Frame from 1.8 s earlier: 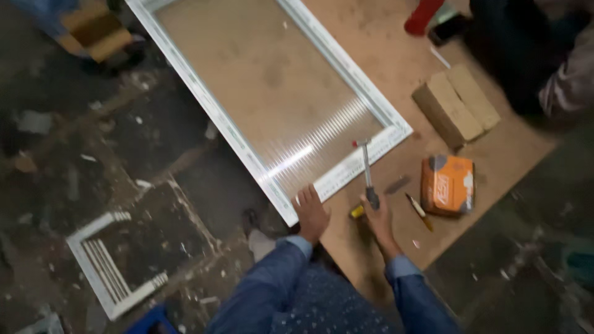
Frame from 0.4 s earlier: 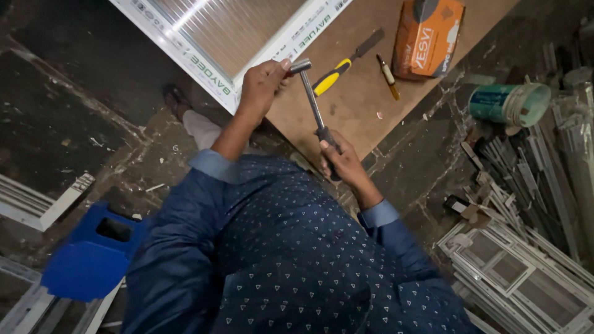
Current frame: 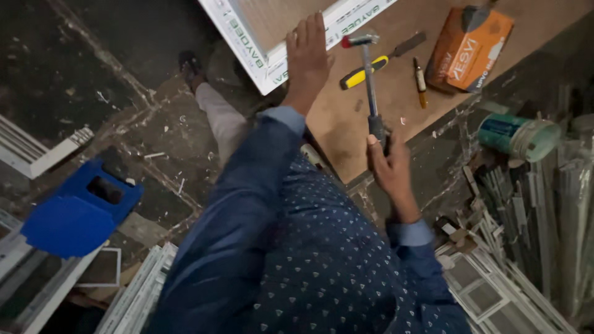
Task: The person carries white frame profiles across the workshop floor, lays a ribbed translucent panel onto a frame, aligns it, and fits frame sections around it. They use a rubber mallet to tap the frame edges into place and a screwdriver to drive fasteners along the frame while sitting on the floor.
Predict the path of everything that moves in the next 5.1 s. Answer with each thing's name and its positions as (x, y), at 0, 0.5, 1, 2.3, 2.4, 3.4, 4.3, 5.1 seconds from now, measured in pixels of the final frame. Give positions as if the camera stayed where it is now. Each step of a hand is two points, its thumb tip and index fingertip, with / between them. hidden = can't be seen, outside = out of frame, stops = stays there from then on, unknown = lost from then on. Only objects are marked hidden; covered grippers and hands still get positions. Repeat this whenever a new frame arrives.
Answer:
small red-tipped mallet with steel shaft and dark grip: (371, 93) (315, 75) (316, 79) (281, 93) (270, 100) (182, 118) (345, 86) (333, 67)
left hand: (334, 54)/(321, 15) (342, 52)/(324, 23) (347, 58)/(328, 28) (209, 45)/(227, 66) (197, 53)/(217, 73) (112, 78)/(132, 83) (280, 66)/(273, 18) (266, 60)/(268, 30)
right hand: (369, 137)/(375, 127) (338, 111)/(338, 80) (338, 108)/(332, 78) (304, 143)/(305, 108) (296, 145)/(292, 108) (202, 159)/(213, 132) (327, 119)/(331, 115) (311, 100)/(310, 97)

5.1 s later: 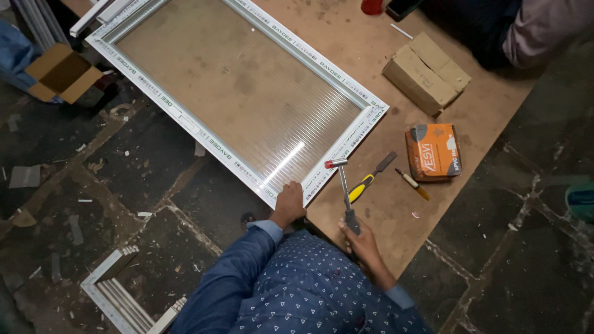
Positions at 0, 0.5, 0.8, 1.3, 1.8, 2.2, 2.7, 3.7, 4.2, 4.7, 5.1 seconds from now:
small red-tipped mallet with steel shaft and dark grip: (347, 197) (350, 202) (352, 209) (355, 208) (351, 211) (347, 209) (336, 195) (336, 204) (337, 207) (341, 209) (338, 205)
right hand: (339, 225)/(339, 224) (343, 232)/(344, 231) (349, 238)/(350, 236) (352, 237)/(352, 235) (346, 239)/(346, 236) (345, 236)/(344, 235) (331, 222)/(332, 224) (331, 232)/(333, 235) (340, 235)/(341, 236) (341, 237)/(342, 236) (340, 232)/(341, 232)

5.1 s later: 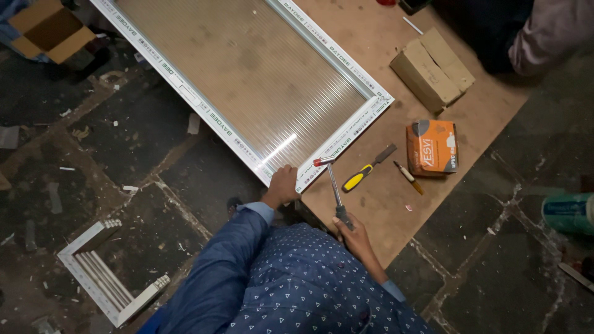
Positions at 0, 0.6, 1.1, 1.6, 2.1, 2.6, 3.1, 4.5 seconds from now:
small red-tipped mallet with steel shaft and dark grip: (336, 193) (334, 193) (333, 190) (423, 118) (431, 185) (372, 190) (321, 194) (347, 177)
left hand: (298, 195)/(295, 173) (300, 195)/(296, 174) (300, 192)/(296, 170) (306, 190)/(298, 176) (302, 200)/(297, 173) (305, 199)/(300, 173) (294, 187)/(291, 177) (321, 174)/(316, 155)
right hand: (337, 219)/(337, 219) (335, 220)/(335, 218) (341, 213)/(341, 214) (402, 157)/(392, 159) (447, 189)/(431, 192) outside/(591, 213) (333, 218)/(333, 224) (356, 206)/(362, 196)

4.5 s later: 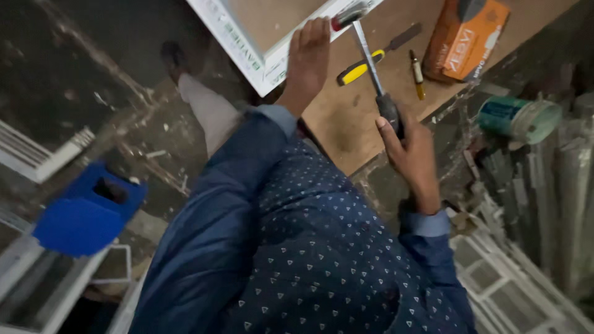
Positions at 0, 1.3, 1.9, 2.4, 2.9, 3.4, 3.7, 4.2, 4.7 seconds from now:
small red-tipped mallet with steel shaft and dark grip: (375, 79) (310, 59) (354, 76) (298, 93) (282, 98) (282, 89) (281, 94) (283, 92) (282, 88)
left hand: (321, 48)/(323, 17) (335, 38)/(327, 12) (309, 52)/(309, 24) (239, 42)/(254, 58) (216, 61)/(229, 75) (219, 51)/(231, 66) (220, 55)/(232, 73) (220, 53)/(235, 71) (217, 51)/(234, 66)
right hand: (376, 123)/(383, 109) (344, 107)/(338, 71) (360, 116)/(359, 115) (321, 137)/(323, 108) (307, 138)/(304, 107) (307, 130)/(307, 102) stops

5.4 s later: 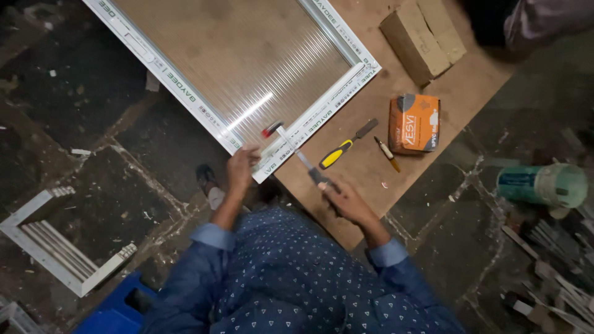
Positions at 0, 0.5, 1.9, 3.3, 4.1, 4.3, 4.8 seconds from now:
small red-tipped mallet with steel shaft and dark grip: (303, 160) (315, 169) (276, 161) (286, 141) (285, 121) (297, 138) (299, 137)
left hand: (246, 147)/(259, 148) (269, 144)/(271, 142) (301, 142)/(293, 127) (277, 176)/(270, 154) stops
right hand: (324, 187)/(320, 181) (330, 196)/(337, 189) (307, 177)/(290, 155) (312, 163)/(306, 147) (314, 148)/(308, 131) (320, 151)/(312, 141) (323, 145)/(311, 128)

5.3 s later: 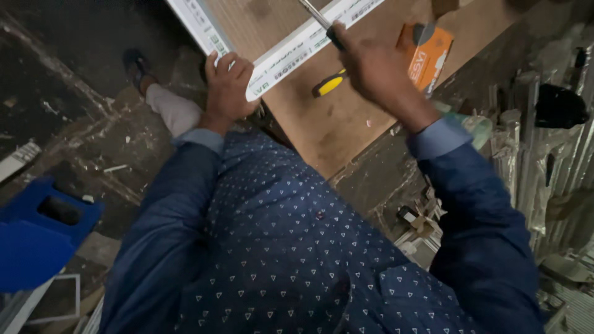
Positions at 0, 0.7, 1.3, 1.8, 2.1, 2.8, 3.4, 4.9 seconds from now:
small red-tipped mallet with steel shaft and dark grip: (321, 19) (341, 35) (305, 79) (264, 71) (283, 68) (251, 52) (262, 53) (301, 47)
left hand: (258, 92)/(253, 68) (256, 96)/(253, 69) (236, 29)/(242, 45) (214, 18)/(219, 34) (244, 17)/(249, 28) (246, 79)/(244, 91) (242, 77)/(243, 89) (285, 46)/(280, 56)
right hand: (351, 60)/(339, 33) (362, 59)/(353, 43) (311, 125)/(305, 107) (271, 119)/(275, 102) (277, 116)/(279, 114) (238, 113)/(251, 79) (235, 110)/(242, 79) (272, 114)/(272, 125)

